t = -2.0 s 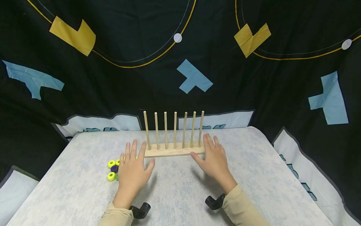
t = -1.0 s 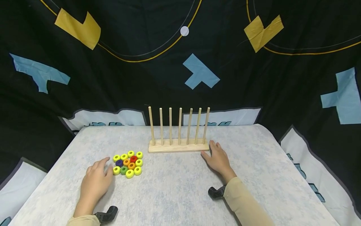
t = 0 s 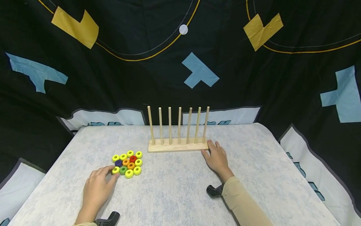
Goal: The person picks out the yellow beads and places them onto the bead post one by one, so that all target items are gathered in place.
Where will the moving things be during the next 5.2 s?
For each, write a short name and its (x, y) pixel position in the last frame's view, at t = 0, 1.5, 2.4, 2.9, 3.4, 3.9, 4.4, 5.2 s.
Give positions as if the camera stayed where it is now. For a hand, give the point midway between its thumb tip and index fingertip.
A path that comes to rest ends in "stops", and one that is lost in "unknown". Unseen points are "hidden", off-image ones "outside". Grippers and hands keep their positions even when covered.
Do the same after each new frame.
yellow bead: (116, 170) (119, 164) (171, 142) (194, 123) (206, 109) (206, 105) (208, 107) (208, 109)
left hand: (114, 169) (116, 163) (169, 141) (191, 123) (202, 108) (203, 104) (205, 105) (205, 107)

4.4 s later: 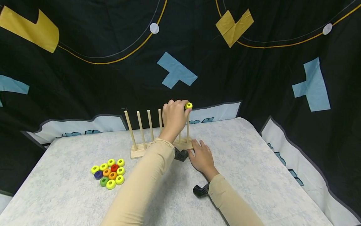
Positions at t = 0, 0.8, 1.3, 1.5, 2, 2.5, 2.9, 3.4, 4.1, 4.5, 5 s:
yellow bead: (189, 106) (189, 108) (188, 141) stops
left hand: (185, 105) (186, 107) (186, 106) (184, 104) (175, 105) (147, 125) (112, 139) (90, 155) (93, 166) (93, 168) (94, 164)

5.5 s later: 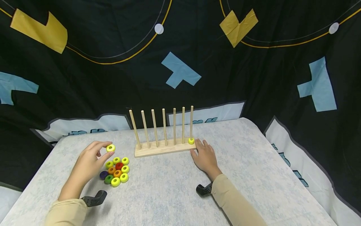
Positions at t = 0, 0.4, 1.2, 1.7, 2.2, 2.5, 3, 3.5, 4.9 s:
yellow bead: (111, 148) (129, 138) (176, 123) (191, 109) (192, 106) (193, 106) (193, 107) (192, 108) (191, 138)
left hand: (109, 148) (127, 138) (174, 123) (188, 109) (190, 105) (190, 105) (189, 106) (189, 108) (172, 131)

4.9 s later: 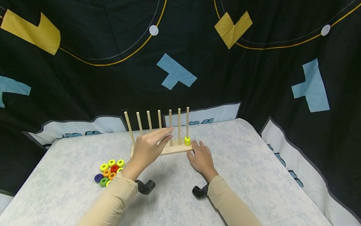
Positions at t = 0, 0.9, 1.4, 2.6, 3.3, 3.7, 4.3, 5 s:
yellow bead: (104, 167) (104, 167) (105, 165) (106, 154) (139, 141) (161, 132) (180, 118) (187, 109)
left hand: (168, 132) (100, 163) (100, 162) (105, 153) (136, 140) (158, 131) (177, 118) (184, 108)

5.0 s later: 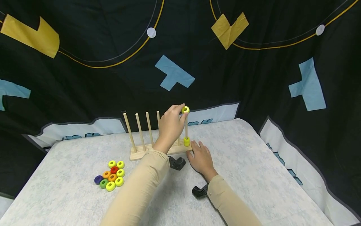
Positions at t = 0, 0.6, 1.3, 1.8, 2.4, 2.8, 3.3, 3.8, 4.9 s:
yellow bead: (186, 110) (187, 108) (187, 110) (186, 136) stops
yellow bead: (112, 164) (112, 164) (112, 164) (112, 164) (112, 164) (112, 164) (112, 164) (111, 162) (136, 143)
left hand: (182, 108) (183, 106) (183, 109) (181, 110) (180, 140) (157, 151) (114, 156) (109, 160) (134, 142)

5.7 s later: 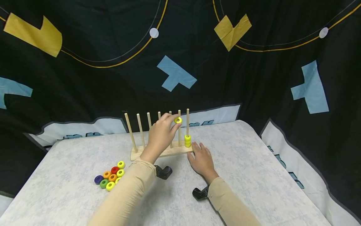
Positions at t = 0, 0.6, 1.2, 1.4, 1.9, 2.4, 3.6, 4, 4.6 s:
yellow bead: (178, 121) (187, 109) (189, 108) (189, 108) (189, 112) (187, 134) stops
yellow bead: (121, 164) (121, 164) (121, 164) (121, 164) (121, 164) (121, 164) (121, 164) (120, 164) (128, 157)
left hand: (176, 120) (184, 108) (186, 107) (186, 108) (185, 111) (185, 112) (121, 164) (118, 165) (126, 155)

